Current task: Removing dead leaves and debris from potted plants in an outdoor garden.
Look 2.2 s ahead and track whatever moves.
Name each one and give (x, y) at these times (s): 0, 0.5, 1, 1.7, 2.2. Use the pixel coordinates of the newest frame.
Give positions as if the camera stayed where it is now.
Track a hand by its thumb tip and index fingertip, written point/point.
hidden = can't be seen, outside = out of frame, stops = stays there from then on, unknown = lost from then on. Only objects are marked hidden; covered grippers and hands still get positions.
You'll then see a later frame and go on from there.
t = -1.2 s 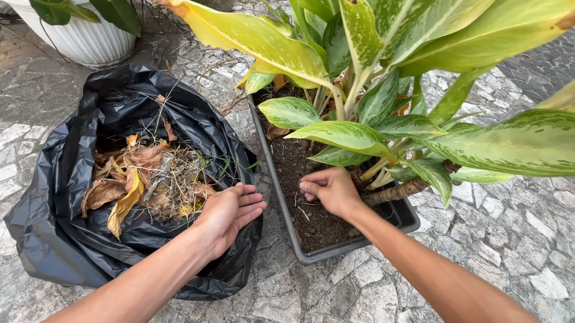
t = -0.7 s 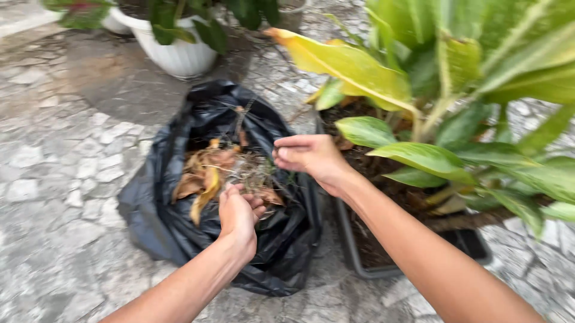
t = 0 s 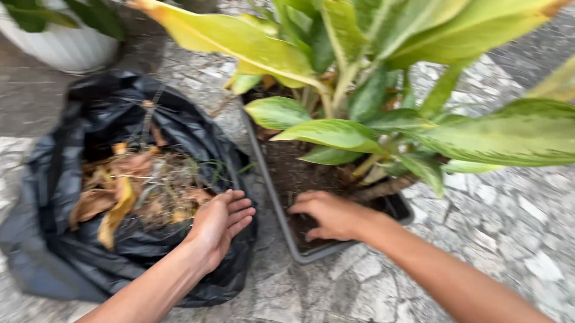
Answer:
small pale twig: hidden (293, 215) (193, 157) hidden hidden
left hand: (230, 193)/(245, 196) (241, 187)/(255, 189) (142, 203)/(165, 197) (244, 182)/(260, 180) (277, 181)/(285, 173)
right hand: (309, 237)/(291, 208) (298, 214)/(291, 211) (199, 160)/(198, 152) (315, 214)/(304, 190) (327, 194)/(314, 188)

